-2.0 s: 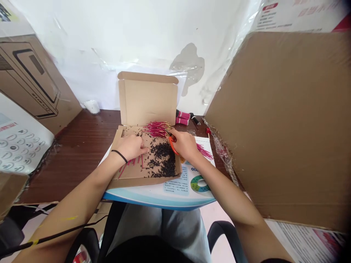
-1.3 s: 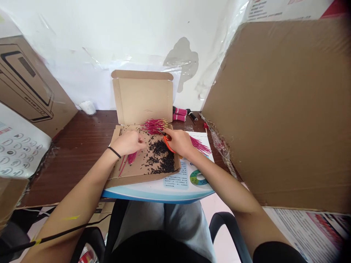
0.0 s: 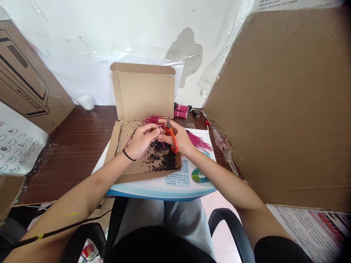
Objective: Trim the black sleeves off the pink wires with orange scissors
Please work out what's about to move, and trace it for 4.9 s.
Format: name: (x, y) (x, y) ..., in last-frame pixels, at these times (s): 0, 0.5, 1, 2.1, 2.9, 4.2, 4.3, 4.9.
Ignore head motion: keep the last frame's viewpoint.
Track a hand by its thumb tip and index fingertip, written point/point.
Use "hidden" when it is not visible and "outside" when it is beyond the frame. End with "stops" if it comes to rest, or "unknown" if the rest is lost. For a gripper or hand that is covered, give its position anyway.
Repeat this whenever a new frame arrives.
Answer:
orange-handled scissors: (172, 134) (166, 139) (167, 139) (167, 138) (167, 138) stops
pink wire with black sleeve: (162, 140) (158, 131) (159, 133) (158, 131) (157, 131) (156, 131) stops
left hand: (162, 129)/(160, 132) (160, 124)/(157, 131) (161, 130)/(158, 131) (159, 130)/(159, 132) (160, 126)/(160, 133) (156, 127)/(156, 132) (155, 127)/(155, 132) (157, 123)/(154, 135)
right hand: (156, 137)/(156, 122) (158, 136)/(162, 137) (159, 135)/(164, 139) (156, 135)/(165, 139) (156, 136)/(162, 138) (154, 138)/(162, 139) (155, 139)/(161, 137) (155, 138)/(160, 135)

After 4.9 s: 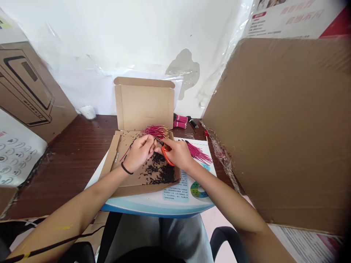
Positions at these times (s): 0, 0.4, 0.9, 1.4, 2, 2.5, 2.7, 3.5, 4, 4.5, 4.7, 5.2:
orange-handled scissors: (164, 151) (163, 151) (166, 149) (164, 152) (168, 153) (167, 149) (165, 150) (166, 152) (166, 149) (171, 145) (172, 144) (166, 150)
pink wire with black sleeve: (154, 140) (155, 141) (156, 140) (154, 140) (156, 149) (155, 139) (154, 139) (154, 145) (155, 140) (155, 140) (158, 143) (157, 146)
left hand: (156, 134)/(153, 146) (154, 139)/(154, 143) (154, 136)/(153, 148) (152, 139)/(154, 142) (158, 151)/(152, 161) (155, 138)/(153, 141) (153, 139)/(153, 141) (157, 144)/(148, 153) (157, 139)/(153, 145) (156, 136)/(152, 147) (159, 142)/(156, 151) (157, 146)/(156, 155)
right hand: (154, 148)/(160, 146) (153, 149)/(160, 149) (156, 148)/(162, 144) (153, 150)/(159, 148) (159, 153)/(159, 144) (158, 147)/(163, 140) (157, 148)/(161, 143) (157, 149)/(160, 142) (158, 147)/(163, 142) (163, 140)/(166, 135) (163, 141)/(161, 134) (162, 146)/(156, 140)

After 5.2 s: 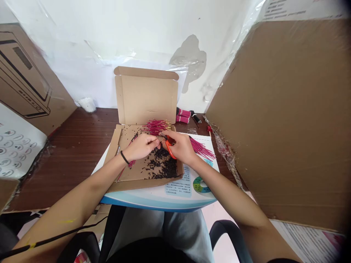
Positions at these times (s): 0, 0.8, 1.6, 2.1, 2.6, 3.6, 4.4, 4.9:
orange-handled scissors: (168, 145) (170, 146) (176, 136) (173, 143) (172, 141) (175, 138) (171, 145) (171, 143)
left hand: (160, 141)/(158, 150) (161, 144)/(158, 153) (158, 135)/(152, 143) (162, 140)/(157, 148) (163, 140)/(159, 148) (157, 140)/(156, 144) (157, 145)/(159, 146) (159, 148)/(160, 149)
right hand: (164, 141)/(158, 135) (165, 145)/(158, 140) (170, 133)/(168, 129) (165, 141)/(160, 134) (164, 141)/(162, 136) (173, 133)/(168, 130) (169, 141)/(170, 140) (161, 142)/(160, 135)

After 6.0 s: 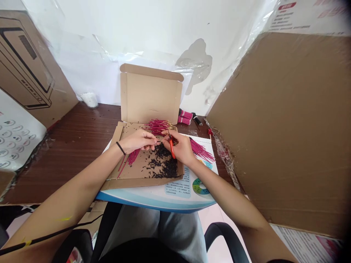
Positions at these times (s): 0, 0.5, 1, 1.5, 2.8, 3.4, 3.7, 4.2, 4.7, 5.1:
right hand: (165, 140)/(162, 133) (170, 141)/(169, 139) (171, 142)/(171, 140) (168, 143)/(171, 141) stops

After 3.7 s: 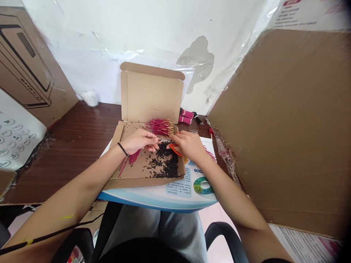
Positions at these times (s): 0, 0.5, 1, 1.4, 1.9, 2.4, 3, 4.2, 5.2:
orange-handled scissors: (172, 147) (171, 149) (171, 148) (172, 148) (172, 148) (179, 138) (180, 137) (175, 142) (184, 135)
left hand: (162, 141)/(160, 144) (162, 143)/(160, 145) (163, 143)/(159, 146) (163, 143)/(160, 145) (162, 142)/(159, 143) (165, 140)/(162, 143) (169, 139)/(165, 142) (167, 137)/(163, 139) (163, 143)/(155, 146)
right hand: (168, 143)/(172, 142) (167, 145)/(173, 143) (167, 145)/(173, 142) (167, 146)/(173, 142) (165, 146)/(173, 142) (167, 134)/(168, 130) (166, 137)/(169, 129) (171, 140)/(166, 136) (181, 129)/(180, 124)

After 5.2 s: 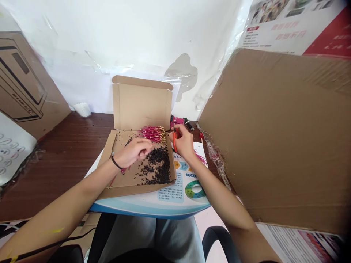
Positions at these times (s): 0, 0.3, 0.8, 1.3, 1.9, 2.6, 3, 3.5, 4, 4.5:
orange-handled scissors: (174, 140) (160, 151) (162, 148) (163, 149) (165, 147) (166, 143) (164, 145) (164, 145) (164, 150) (162, 151)
pink wire with black sleeve: hidden hidden hidden hidden hidden hidden hidden (125, 149) (152, 142) (154, 144)
left hand: (153, 149)/(146, 152) (139, 137)/(135, 142) (154, 144)/(151, 151) (153, 147)/(151, 149) (151, 142)/(154, 143) (149, 125)/(148, 127) (120, 152)/(117, 156) (128, 148)/(124, 152) (153, 141)/(149, 143) (155, 144)/(155, 144)
right hand: (171, 134)/(170, 130) (161, 147)/(155, 145) (156, 143)/(156, 136) (158, 145)/(153, 138) (160, 141)/(158, 135) (165, 138)/(161, 133) (163, 140)/(159, 135) (162, 141)/(159, 136) (149, 150)/(154, 143) (148, 152)/(154, 145)

